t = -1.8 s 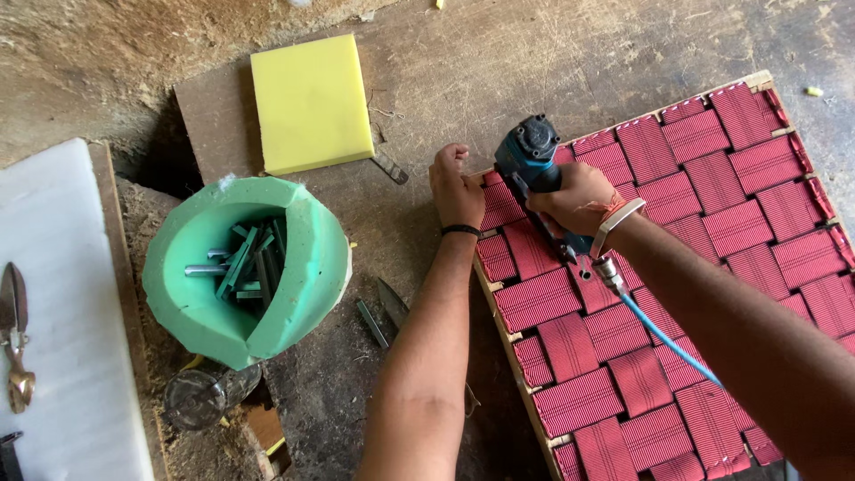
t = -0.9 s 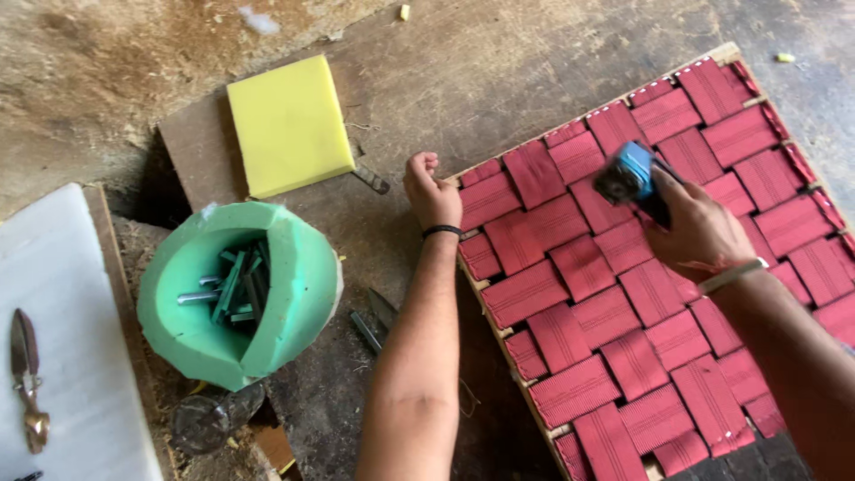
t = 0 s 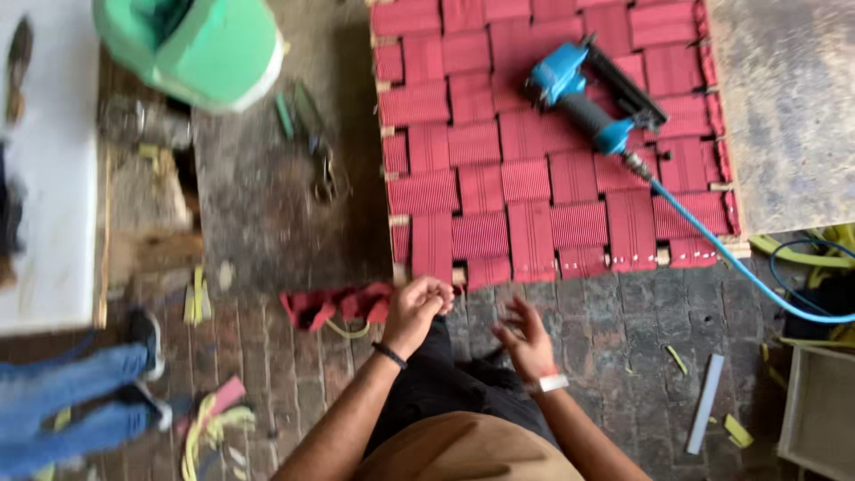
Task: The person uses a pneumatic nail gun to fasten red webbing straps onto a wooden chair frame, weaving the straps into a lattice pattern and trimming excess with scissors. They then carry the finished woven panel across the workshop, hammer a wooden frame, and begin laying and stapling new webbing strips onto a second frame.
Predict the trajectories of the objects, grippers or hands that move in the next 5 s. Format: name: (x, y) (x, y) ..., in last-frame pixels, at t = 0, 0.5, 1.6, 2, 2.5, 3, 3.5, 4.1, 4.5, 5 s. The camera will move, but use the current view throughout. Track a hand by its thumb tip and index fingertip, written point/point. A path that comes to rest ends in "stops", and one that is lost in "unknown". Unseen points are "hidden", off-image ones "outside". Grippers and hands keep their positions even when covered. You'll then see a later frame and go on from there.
blue pneumatic staple gun: (590, 96) (590, 96) (590, 96) (590, 96) (590, 96) (590, 96) (590, 96) (561, 270) (545, 312) (521, 315)
loose red webbing strap: (341, 307) (349, 290) (412, 301) (388, 292) (398, 283) (394, 282) (366, 295) stops
left hand: (438, 298)/(445, 294) (441, 265)/(420, 275) (479, 237)/(502, 255) (480, 222)/(490, 238) (489, 264)/(477, 260) (485, 285)/(488, 297) (493, 256)/(491, 260) (507, 274)/(504, 274) (509, 272)/(508, 286) (511, 266)/(502, 275)
right hand: (491, 325)/(511, 294) (449, 264)/(456, 251) (483, 343)/(488, 347) (502, 266)/(489, 192) (499, 237)/(463, 170) (509, 242)/(470, 175) (528, 184)/(546, 128) (549, 296)/(576, 272) (540, 341)/(552, 340) (513, 340)/(535, 347)

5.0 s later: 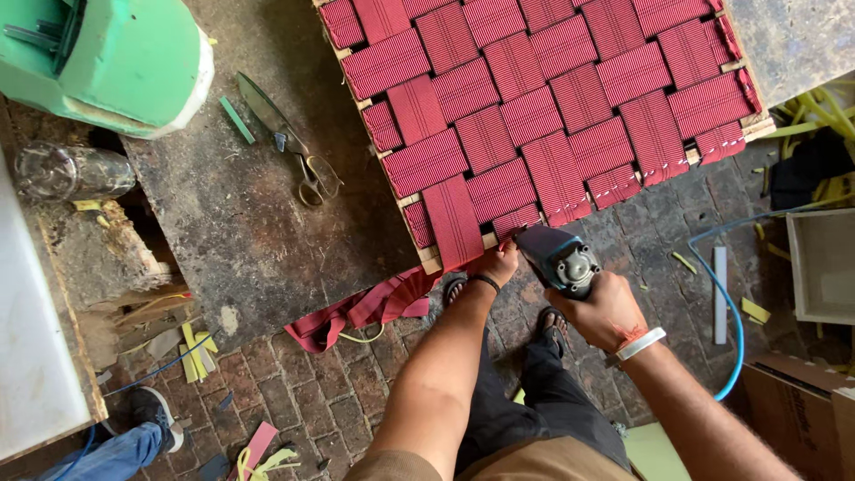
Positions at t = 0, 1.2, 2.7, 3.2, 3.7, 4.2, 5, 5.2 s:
blue pneumatic staple gun: (561, 265) (591, 108) (591, 108) (591, 108) (591, 108) (558, 209) (518, 269) (495, 277)
loose red webbing strap: (381, 302) (375, 293) (392, 291) (398, 294) (380, 297) (376, 301) stops
left hand: (518, 223)/(511, 236) (434, 205)/(419, 204) (463, 234)/(480, 261) (470, 263)/(484, 289) (470, 233)/(470, 241) (486, 236)/(468, 226) (493, 239)/(485, 235) (492, 244)/(488, 240)
right hand: (551, 295)/(572, 295) (462, 213)/(470, 196) (467, 221)/(447, 131) (483, 215)/(450, 134) (524, 189)/(513, 147) (550, 228)/(570, 205) (516, 289)/(540, 286) (503, 297)/(523, 287)

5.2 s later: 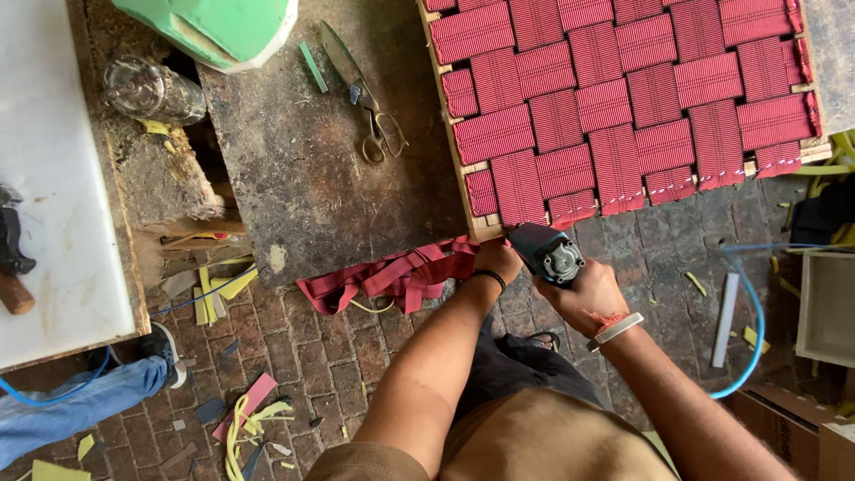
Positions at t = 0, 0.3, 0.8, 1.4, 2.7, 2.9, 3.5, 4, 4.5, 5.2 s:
blue pneumatic staple gun: (548, 257) (580, 256) (607, 257) (737, 91) outside stops
large brass-handled scissors: (363, 96) (363, 96) (363, 96) (363, 96) (363, 96) (363, 96) (352, 91) (433, 108) (565, 151) (598, 182)
loose red webbing strap: (401, 273) (402, 275) (406, 275) (429, 244) (429, 244) (429, 244) (429, 244) (429, 244) (429, 244) (436, 269)
left hand: (526, 233)/(521, 229) (533, 228)/(511, 217) (527, 225)/(524, 239) (475, 201)/(467, 210) (559, 145)/(505, 60) (560, 136)/(509, 47) (378, 127)/(345, 129) (444, 138)/(446, 156) (553, 174)/(543, 167) (502, 217)/(495, 219)
right hand: (538, 282)/(557, 276) (562, 280)/(580, 275) (580, 278)/(592, 279) (702, 145)/(719, 77) (531, 102)/(529, 43) (536, 88)/(534, 30) (512, 145)/(523, 90) (522, 147)/(508, 133) (572, 176)/(574, 195) (617, 195)/(635, 184)

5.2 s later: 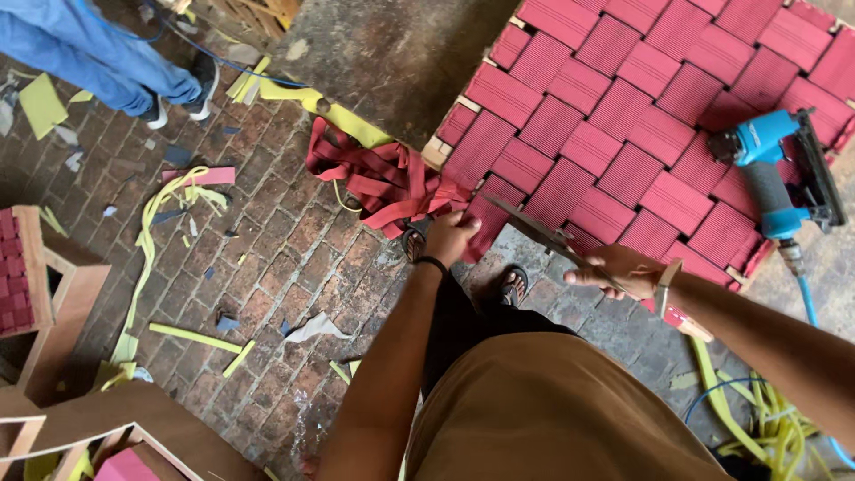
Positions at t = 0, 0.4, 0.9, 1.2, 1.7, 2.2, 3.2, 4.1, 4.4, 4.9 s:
blue pneumatic staple gun: (775, 171) (775, 171) (775, 171) (775, 171) (775, 171) (775, 171) (775, 171) (775, 171) (801, 200) (735, 434)
large brass-handled scissors: (554, 242) (551, 235) (527, 223) (547, 241) (539, 226) (503, 204) (426, 36) (429, 56) stops
loose red webbing strap: (394, 187) (385, 182) (384, 177) (381, 175) (378, 180) (377, 178) outside (398, 47) stops
left hand: (480, 219)/(476, 218) (484, 219)/(479, 222) (485, 222)/(480, 219) (464, 216)/(464, 215) (456, 191)/(445, 200) (457, 189)/(447, 200) outside (516, 154)/(526, 146) (531, 230)/(545, 214) (593, 340)/(627, 327)
right hand: (566, 280)/(587, 289) (568, 272)/(591, 282) (542, 265)/(566, 270) (568, 279)/(582, 285) (556, 265)/(565, 258) (518, 237)/(529, 240) (437, 84)/(461, 67) (702, 250)/(816, 240) (700, 231)/(824, 195) (660, 405)/(661, 413)

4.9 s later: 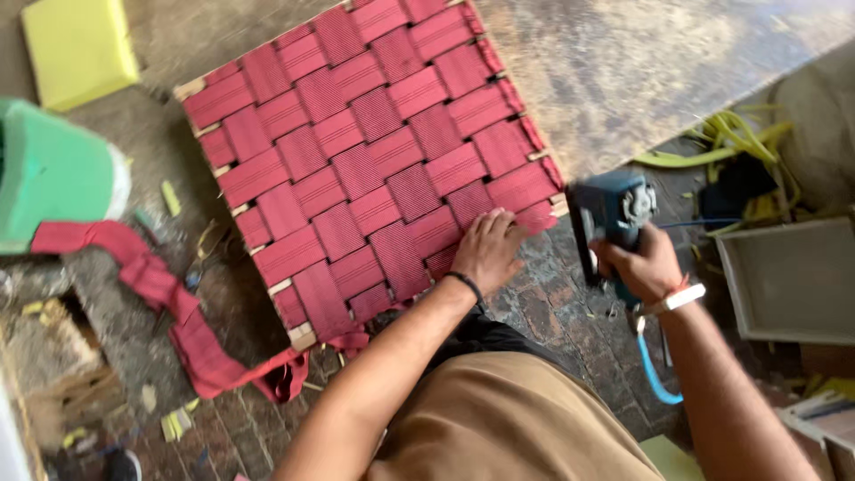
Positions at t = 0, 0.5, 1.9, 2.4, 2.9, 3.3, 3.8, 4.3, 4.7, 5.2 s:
blue pneumatic staple gun: (617, 224) (607, 259) (559, 267) (536, 257) (505, 270) (491, 291) (472, 296) (504, 297) (486, 300) (448, 308)
left hand: (520, 260)/(520, 229) (532, 226)/(520, 220) (487, 242)/(475, 231) (484, 238)/(478, 237) (457, 283)/(447, 257) (462, 259)/(455, 254) (441, 252)/(449, 247) (437, 296)/(426, 276) (431, 282)/(419, 280) (429, 277)/(420, 275)
right hand: (592, 245)/(601, 246) (581, 274)/(592, 282) (546, 281)/(568, 302) (529, 269)/(548, 277) (510, 278)/(530, 290) (499, 294)/(520, 310) (482, 301)/(500, 312) (513, 292)/(529, 314) (495, 299)/(513, 315) (463, 312)/(480, 314)

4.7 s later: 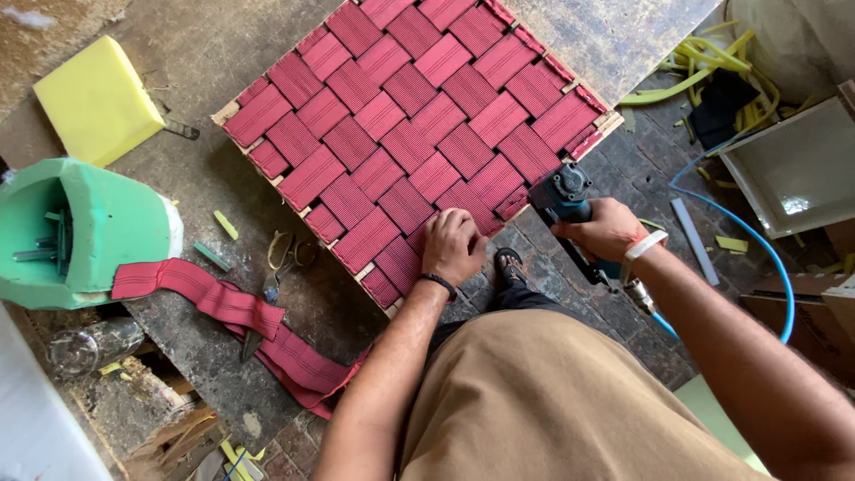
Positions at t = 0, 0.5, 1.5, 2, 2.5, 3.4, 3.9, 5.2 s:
blue pneumatic staple gun: (569, 208) (533, 231) (514, 255) (493, 260) (497, 275) (458, 301) (513, 269) (576, 1)
left hand: (484, 240)/(474, 240) (480, 237)/(472, 236) (462, 260)/(446, 256) (426, 255)/(430, 246) (446, 289)/(433, 288) (385, 280)/(392, 269) (390, 265)/(396, 256) (436, 182)/(402, 157)
right hand: (555, 232)/(575, 242) (527, 255)/(541, 254) (511, 279)/(535, 287) (496, 285)/(509, 274) (494, 299)/(523, 311) (464, 323)/(482, 312) (509, 290)/(531, 297) (469, 90)/(455, 69)

